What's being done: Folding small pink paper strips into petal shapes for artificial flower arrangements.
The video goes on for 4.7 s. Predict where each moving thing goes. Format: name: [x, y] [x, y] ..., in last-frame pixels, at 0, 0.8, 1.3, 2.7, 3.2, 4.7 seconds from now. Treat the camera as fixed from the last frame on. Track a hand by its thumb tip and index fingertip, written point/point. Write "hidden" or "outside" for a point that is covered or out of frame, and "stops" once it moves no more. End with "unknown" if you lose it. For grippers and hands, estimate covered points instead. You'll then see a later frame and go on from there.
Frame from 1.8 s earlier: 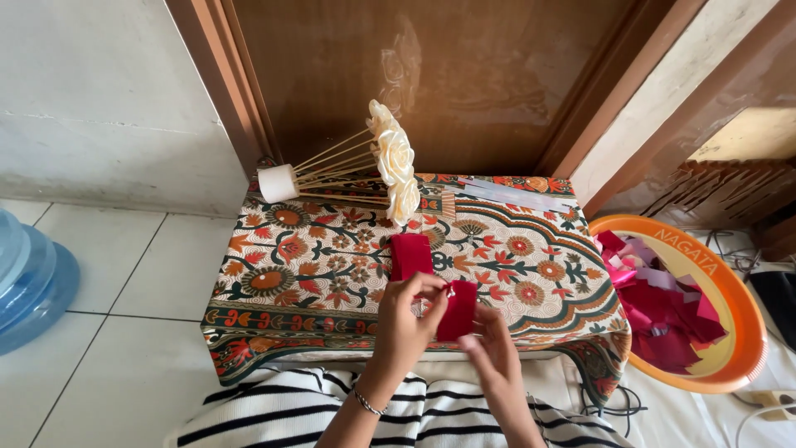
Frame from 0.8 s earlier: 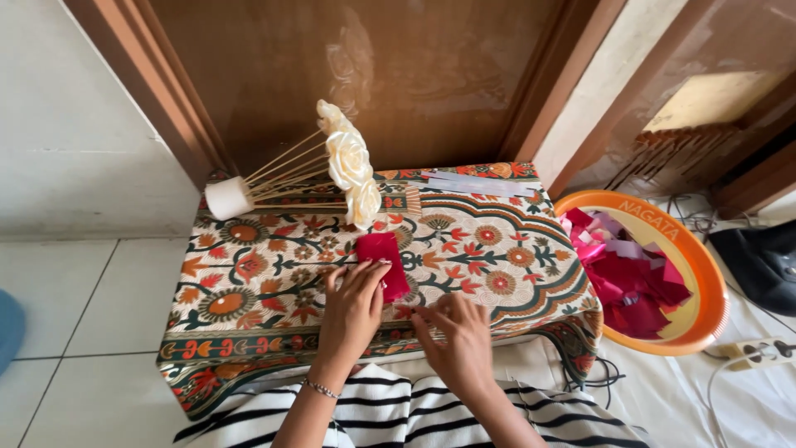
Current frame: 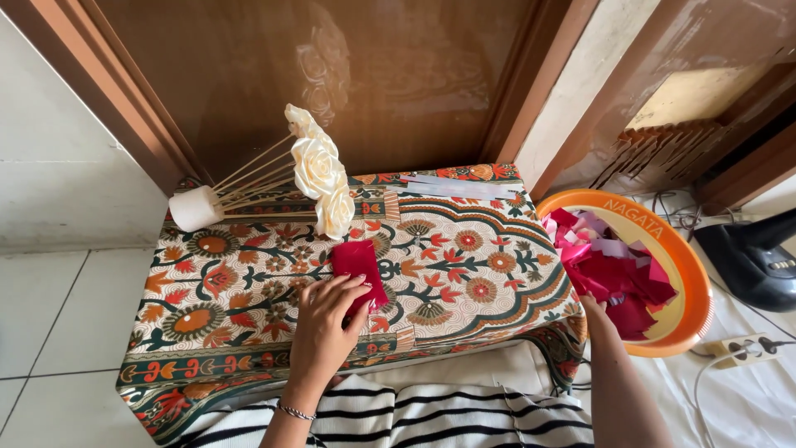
dark pink ribbon piece: hidden hidden [492, 300] [349, 270] [355, 272] [355, 272]
left hand: [367, 308]/[367, 287] [365, 307]/[364, 287] [365, 312]/[371, 290] [354, 301]/[330, 261] [366, 311]/[364, 280] [380, 323]/[385, 308]
right hand: [581, 299]/[587, 304] [614, 287]/[621, 290] [529, 305]/[530, 292] [367, 319]/[365, 296] [577, 302]/[580, 290] [528, 308]/[535, 296]

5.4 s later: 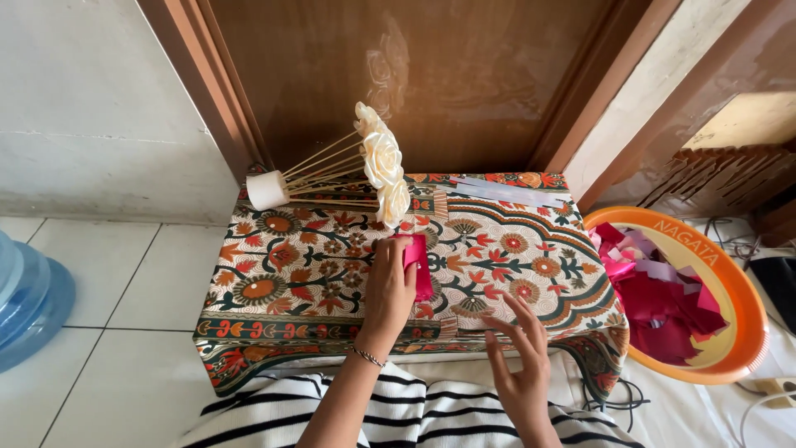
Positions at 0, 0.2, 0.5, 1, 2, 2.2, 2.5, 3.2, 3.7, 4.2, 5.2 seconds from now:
left hand: [411, 266]/[408, 242] [415, 264]/[407, 242] [425, 275]/[416, 254] [427, 279]/[422, 254] [427, 280]/[420, 257] stops
right hand: [485, 339]/[480, 322] [518, 341]/[513, 325] [619, 329]/[622, 325] [625, 307]/[626, 306] [650, 316]/[645, 309] [629, 311]/[630, 310] [625, 304]/[628, 301] [647, 305]/[641, 322] [646, 302]/[661, 315] [659, 319]/[662, 312] [666, 298]/[665, 305]

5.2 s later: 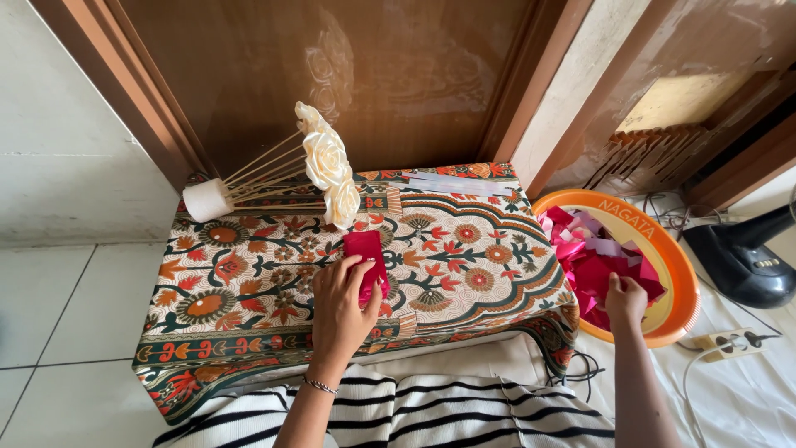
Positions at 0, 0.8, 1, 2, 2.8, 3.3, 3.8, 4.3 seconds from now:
dark pink ribbon piece: hidden [387, 285] [365, 258] [365, 257] [365, 257] [365, 257] [365, 257] hidden
dark pink ribbon piece: hidden hidden hidden hidden hidden [580, 275] [436, 311] [366, 256]
left hand: [375, 283]/[375, 264] [386, 283]/[391, 277] [370, 268]/[365, 244] [370, 272]/[376, 257] [371, 275]/[376, 261] [374, 276]/[372, 255] [427, 305]/[430, 290] [366, 253]/[353, 231]
right hand: [607, 276]/[607, 282] [413, 342]/[406, 313] [448, 335]/[447, 312] [564, 292]/[564, 283] [593, 278]/[600, 285] [586, 279]/[584, 272] [441, 303]/[443, 297] [381, 263]/[385, 255]

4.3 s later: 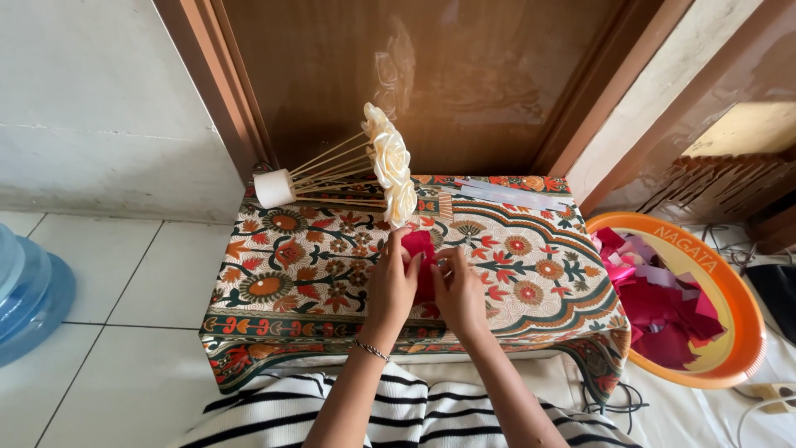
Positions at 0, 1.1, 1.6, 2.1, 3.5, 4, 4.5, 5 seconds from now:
dark pink ribbon piece: hidden hidden hidden hidden [512, 286] [412, 257] [406, 251] [414, 255]
left hand: [419, 256]/[408, 233] [414, 287]/[428, 263] [419, 288]/[422, 258] [420, 290]/[423, 260] [479, 315]/[486, 285] [411, 270]/[400, 248] [414, 271]/[415, 262] [417, 275]/[423, 268]
right hand: [431, 267]/[436, 260] [633, 311]/[631, 300] [608, 333]/[618, 335] [614, 333]/[613, 333] [515, 316]/[519, 307] [479, 330]/[480, 315] [624, 327]/[624, 318] [609, 322]/[610, 322]

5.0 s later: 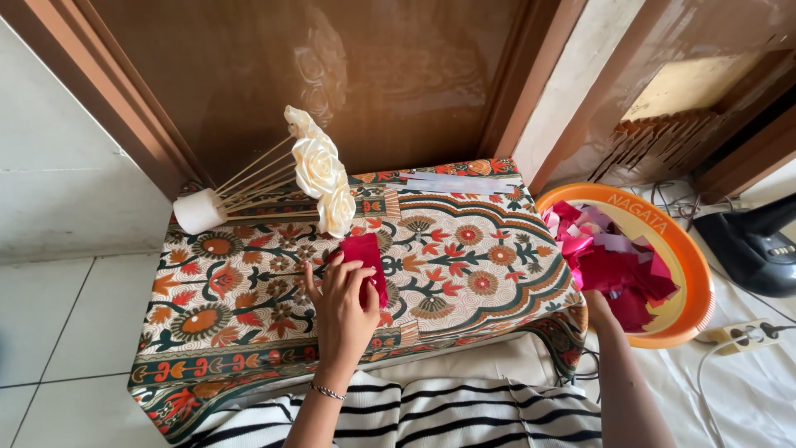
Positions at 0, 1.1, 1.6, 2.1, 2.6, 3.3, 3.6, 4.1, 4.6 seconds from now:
dark pink ribbon piece: hidden [534, 297] [365, 280] [363, 264] [362, 256] stops
dark pink ribbon piece: hidden hidden hidden hidden hidden hidden hidden [592, 289] [398, 299]
left hand: [370, 285]/[374, 276] [412, 316]/[427, 285] [362, 283]/[342, 259] [361, 270]/[362, 263] [370, 288]/[366, 264] [380, 290]/[373, 269] [379, 291]/[370, 267] [403, 308]/[406, 287] [401, 306]/[401, 295]
right hand: [575, 291]/[576, 290] [528, 326]/[516, 309] [410, 329]/[399, 313] [514, 322]/[505, 310] [603, 297]/[603, 292] [582, 298]/[591, 300] [592, 289]/[620, 277] [598, 319]/[607, 306] [480, 363]/[485, 340]

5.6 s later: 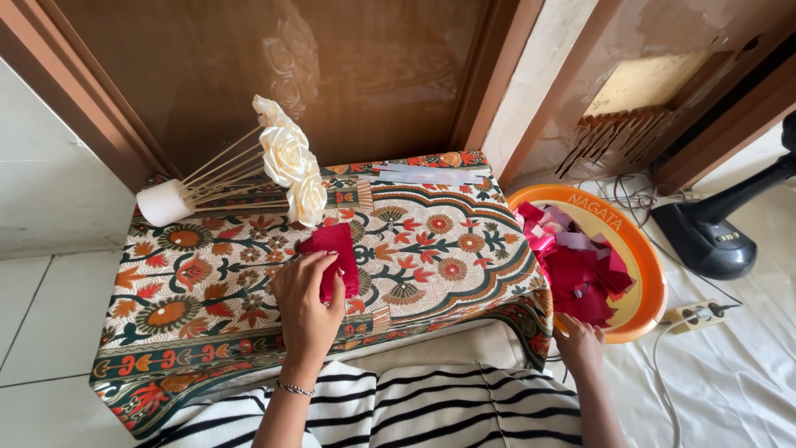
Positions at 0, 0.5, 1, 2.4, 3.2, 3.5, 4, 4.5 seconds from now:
orange plastic basin of ribbon pieces: [585, 263] [598, 286] [601, 292] [601, 292] [601, 292] [601, 292] [599, 289] [595, 286]
dark pink ribbon piece: hidden hidden hidden [574, 297] [337, 256] [338, 254] [335, 246] [335, 246]
left hand: [339, 275]/[334, 256] [342, 276]/[336, 255] [348, 282]/[342, 263] [365, 302]/[366, 282] [340, 268]/[336, 239] [341, 268]/[315, 239] [363, 277]/[356, 239] [361, 271]/[348, 245]
right hand: [553, 328]/[557, 315] [551, 352]/[560, 339] [571, 312]/[570, 295] [567, 344]/[573, 338] [541, 329]/[541, 313] [551, 338]/[556, 338] [539, 337]/[543, 323] [547, 306]/[550, 302]

